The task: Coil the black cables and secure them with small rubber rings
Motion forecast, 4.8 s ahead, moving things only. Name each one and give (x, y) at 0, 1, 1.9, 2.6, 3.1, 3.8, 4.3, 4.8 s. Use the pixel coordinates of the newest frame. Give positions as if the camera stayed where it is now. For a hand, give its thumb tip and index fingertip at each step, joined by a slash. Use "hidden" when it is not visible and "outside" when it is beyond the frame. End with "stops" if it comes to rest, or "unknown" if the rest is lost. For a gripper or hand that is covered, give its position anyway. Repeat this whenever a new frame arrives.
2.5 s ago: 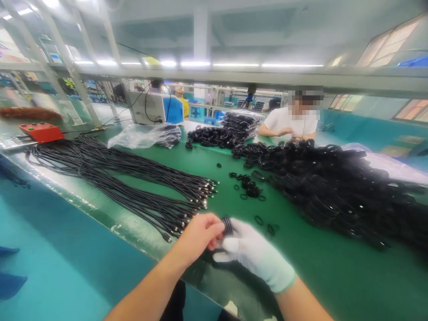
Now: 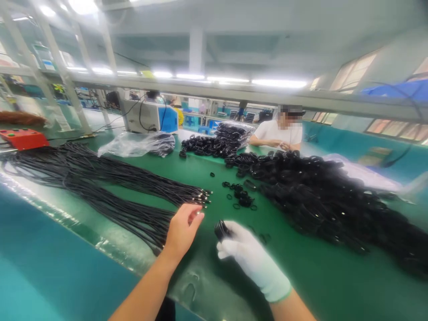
black cable: hidden hidden hidden (165, 201) (214, 245) (236, 222) (250, 246) (247, 253)
left hand: (201, 213)/(203, 208) (200, 224)/(205, 228) (144, 205)/(146, 204) (163, 202)/(168, 202) (214, 239)/(217, 239) (210, 223)/(212, 226) (243, 238)/(238, 240) (226, 217)/(227, 223)
right hand: (223, 244)/(218, 228) (258, 172)/(260, 169) (203, 239)/(203, 229) (213, 224)/(214, 219) (213, 254)/(204, 274) (293, 206)/(288, 213) (260, 234)/(235, 234) (258, 234)/(244, 239)

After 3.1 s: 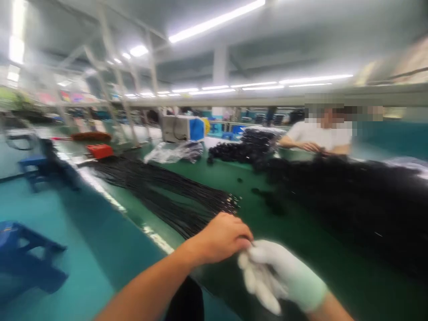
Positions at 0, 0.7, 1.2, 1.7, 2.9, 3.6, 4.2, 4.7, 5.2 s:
black cable: (251, 244) (272, 226) (291, 249) (288, 257) (284, 249) (270, 259) (265, 263) (261, 254) (276, 240)
left hand: (251, 239)/(253, 239) (244, 224)/(246, 228) (282, 240)/(277, 242) (261, 220)/(263, 226) (239, 233)/(240, 239) (250, 231)/(254, 237) (258, 260)/(251, 258) (244, 231)/(249, 238) (257, 250)/(252, 257)
right hand: (252, 251)/(243, 268) (343, 213)/(336, 221) (303, 238)/(273, 235) (301, 236)/(284, 241) (303, 230)/(280, 221) (284, 249)/(262, 244) (261, 242)/(250, 237) (265, 242)/(256, 235) (281, 221)/(270, 211)

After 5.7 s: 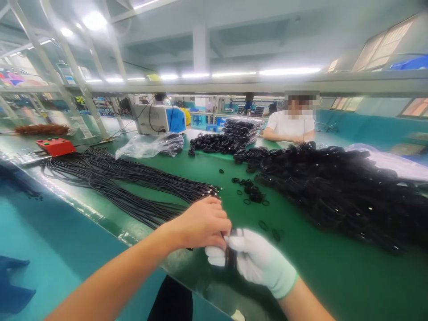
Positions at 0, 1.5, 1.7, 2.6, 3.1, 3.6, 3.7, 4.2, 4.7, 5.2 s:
black cable: (231, 251) (231, 248) (232, 255) (237, 258) (229, 250) (229, 247) (230, 248) (226, 248) (231, 242) (223, 246)
left hand: (230, 244)/(223, 236) (226, 247)/(227, 240) (226, 248)/(228, 244) (230, 249)/(247, 250) (218, 235)/(235, 236) (219, 233)/(230, 226) (219, 232)/(226, 226) (220, 236)/(223, 231) (227, 261)/(224, 263) (213, 238)/(223, 238)
right hand: (229, 242)/(222, 237) (228, 265)/(218, 278) (229, 277)/(223, 293) (232, 272)/(219, 296) (237, 251)/(230, 216) (220, 251)/(210, 238) (223, 246)/(211, 240) (216, 250)/(209, 248) (223, 239)/(219, 243) (214, 262)/(211, 253)

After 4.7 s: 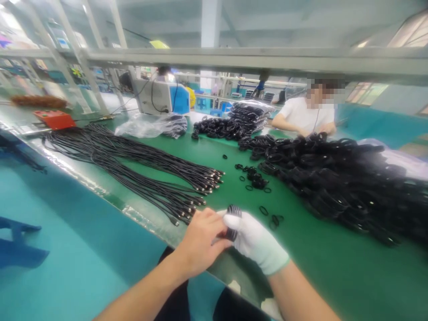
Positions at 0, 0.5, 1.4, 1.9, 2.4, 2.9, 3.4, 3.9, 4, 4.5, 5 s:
black cable: (233, 223) (224, 226) (243, 219) (290, 205) (269, 210) (292, 207) (270, 200) (264, 212) (263, 212) (246, 220) (247, 216)
left hand: (226, 240)/(224, 241) (213, 218)/(224, 219) (222, 206)/(230, 201) (259, 198)/(263, 199) (261, 199)/(274, 197) (263, 210)/(266, 210) (257, 200)/(253, 205) (237, 220)/(238, 222) (233, 228)/(237, 229) (241, 237)/(252, 210) (228, 224)/(233, 231)
right hand: (225, 219)/(220, 222) (215, 240)/(212, 232) (233, 229)/(226, 216) (290, 193)/(282, 189) (262, 210)/(255, 207) (289, 194)/(283, 191) (260, 196)/(261, 193) (257, 227)/(248, 213) (254, 225)/(247, 210) (239, 236)/(231, 210) (239, 230)/(235, 210)

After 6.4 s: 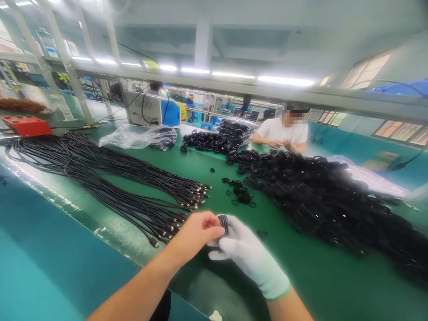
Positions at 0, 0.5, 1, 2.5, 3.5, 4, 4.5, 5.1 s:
black cable: (223, 228) (217, 236) (219, 238) (217, 237) hidden hidden hidden hidden
black cable: hidden hidden hidden hidden hidden (160, 198) (200, 197) (237, 238)
left hand: (224, 227)/(221, 230) (209, 227)/(215, 224) (212, 223)/(220, 218) (198, 214)/(200, 215) (184, 216)/(186, 215) (164, 194)/(166, 191) (191, 195)/(194, 195) (240, 227)/(242, 235)
right hand: (222, 242)/(218, 221) (218, 247)/(212, 228) (222, 236)/(212, 226) (225, 245)/(220, 211) (233, 193)/(237, 184) (158, 240)/(173, 216) (211, 227)/(201, 231) (227, 258)/(200, 258)

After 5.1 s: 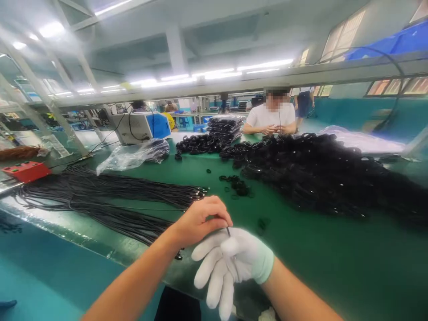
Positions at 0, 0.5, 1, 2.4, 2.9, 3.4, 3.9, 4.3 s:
black cable: (228, 232) (220, 202) (248, 254) (231, 240) (224, 243) (228, 236) (215, 257) (213, 253)
left hand: (230, 221)/(234, 228) (199, 217)/(200, 219) (232, 270)/(223, 277) (211, 217)/(214, 228) (215, 247)/(211, 250) (202, 229)/(203, 238) (209, 247)/(206, 246) (202, 233)/(205, 241)
right hand: (221, 253)/(198, 258) (261, 189)/(255, 185) (250, 198)/(238, 197) (233, 232)/(211, 224) (215, 233)/(206, 229) (224, 220)/(214, 214) (209, 246)/(200, 248) (210, 240)/(202, 234)

